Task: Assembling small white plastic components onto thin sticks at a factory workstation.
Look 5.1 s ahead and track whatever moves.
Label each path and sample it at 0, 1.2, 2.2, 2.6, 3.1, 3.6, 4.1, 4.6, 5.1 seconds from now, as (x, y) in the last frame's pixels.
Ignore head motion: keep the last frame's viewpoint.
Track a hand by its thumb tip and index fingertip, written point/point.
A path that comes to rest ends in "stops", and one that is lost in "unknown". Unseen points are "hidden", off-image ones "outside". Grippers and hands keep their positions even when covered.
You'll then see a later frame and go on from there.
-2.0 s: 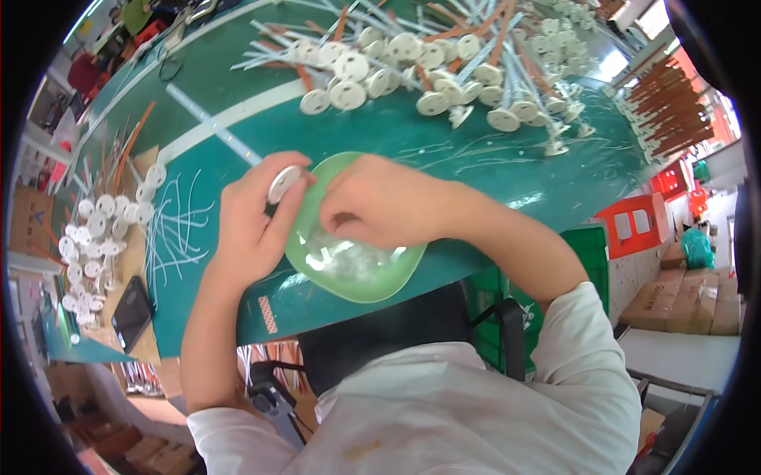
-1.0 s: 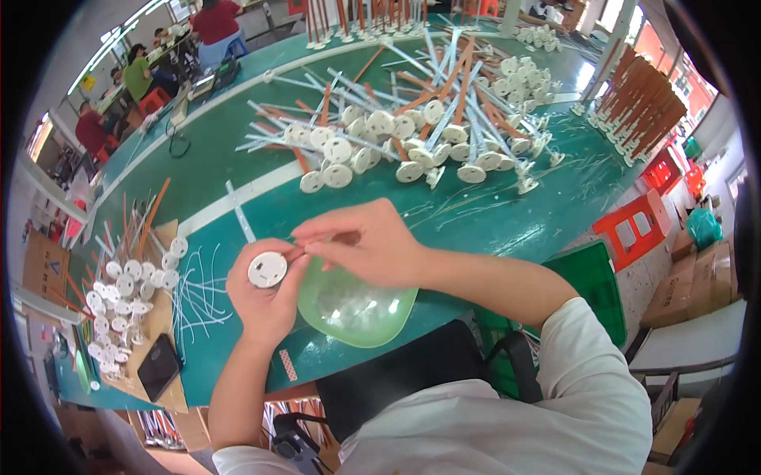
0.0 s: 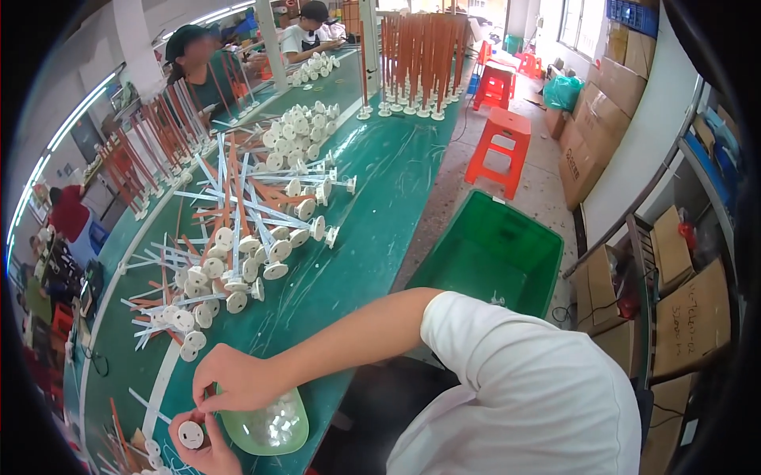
right hand: (214, 409)/(212, 402) (219, 413)/(217, 408) (229, 411)/(227, 404) (231, 412)/(230, 404) (230, 411)/(232, 403) (233, 413)/(232, 404) (232, 413)/(233, 405) (237, 410)/(230, 404) (231, 412)/(228, 404)

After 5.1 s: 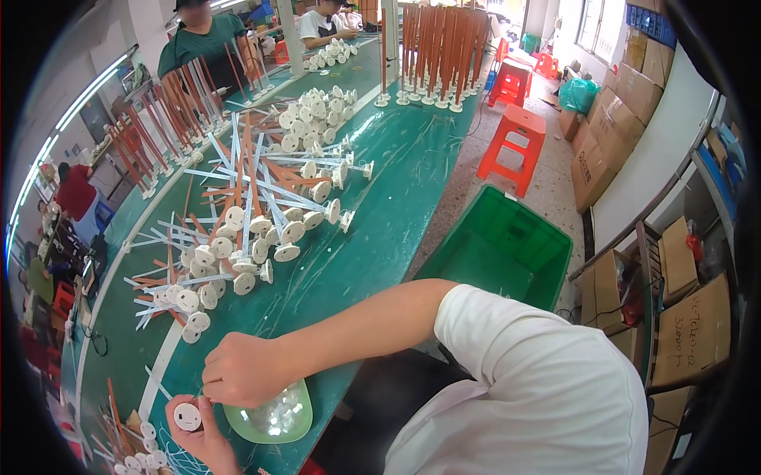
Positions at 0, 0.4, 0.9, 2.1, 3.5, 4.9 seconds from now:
thin LED stick with round white base: (168, 395) (168, 395) (169, 399) (177, 452) (171, 434) (140, 393)
left hand: (204, 398)/(194, 399) (203, 399)/(196, 400) (212, 398)/(197, 397) (219, 401)/(189, 378) (225, 409)/(189, 384) (220, 380)/(202, 364)
right hand: (232, 397)/(230, 389) (226, 402)/(227, 392) (234, 396)/(230, 390) (233, 391)/(220, 389) (237, 393)/(219, 389) (210, 358)/(192, 337)

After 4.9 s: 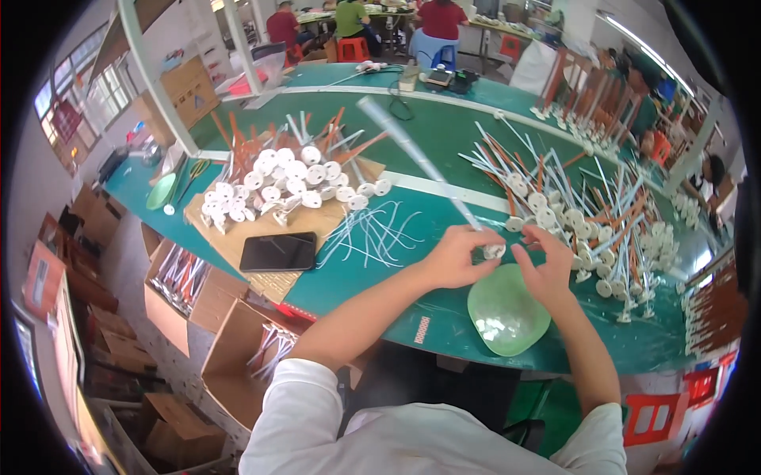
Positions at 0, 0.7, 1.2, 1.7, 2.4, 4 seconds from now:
thin LED stick with round white base: (438, 178) (456, 103) (524, 105) (569, 133) (449, 137) hidden
bundle of orange and white sticks with round bases: hidden hidden (220, 133) (247, 102) (470, 142) (502, 180)
left hand: (498, 261)/(507, 242) (423, 204)/(435, 153) (238, 140)/(230, 148) (254, 109)/(250, 112) (441, 163)/(439, 141) (296, 147)/(269, 152)
right hand: (515, 248)/(526, 227) (444, 55)/(439, 72) (525, 86)/(517, 108) (559, 133)/(550, 154) (428, 148)/(423, 164) (479, 173)/(487, 204)

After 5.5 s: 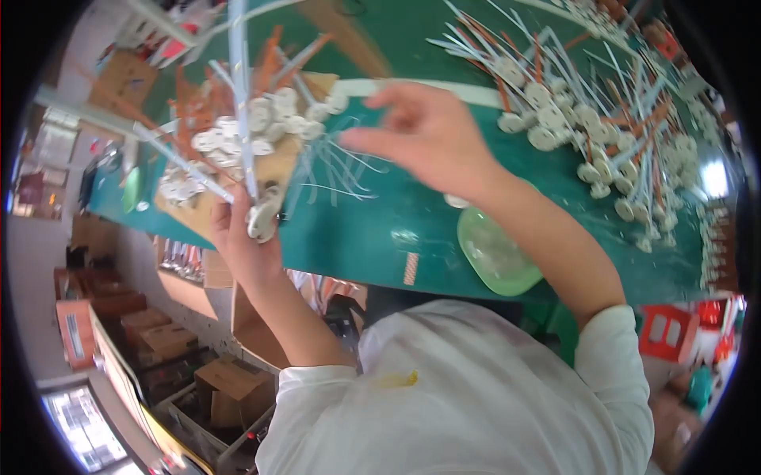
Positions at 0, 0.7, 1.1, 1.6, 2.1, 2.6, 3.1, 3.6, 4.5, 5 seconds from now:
bundle of orange and white sticks with round bases: (398, 107) (482, 93) (486, 103) (500, 104) (496, 108) (495, 111) (489, 110) (473, 109) (488, 91) (449, 81)
bunch of orange and white sticks with round bases: hidden hidden (240, 90) (229, 80) (228, 82) (222, 69) (225, 78) (217, 66) (215, 32) (432, 62)
left hand: (245, 188)/(245, 184) (339, 167)/(329, 158) (271, 92)/(246, 101) (254, 90)/(248, 96) (246, 89)/(244, 92) (237, 72)/(237, 76) (232, 87)/(231, 89) (233, 67)/(226, 80) outside/(237, 17) (498, 87)/(466, 51)
right hand: (353, 144)/(376, 117) (447, 75)/(458, 107) (454, 90)/(457, 127) (466, 96)/(472, 127) (458, 106)/(471, 130) (461, 106)/(469, 130) (459, 108)/(462, 134) (446, 111)/(451, 141) (455, 75)/(466, 108) (435, 110)/(446, 77)

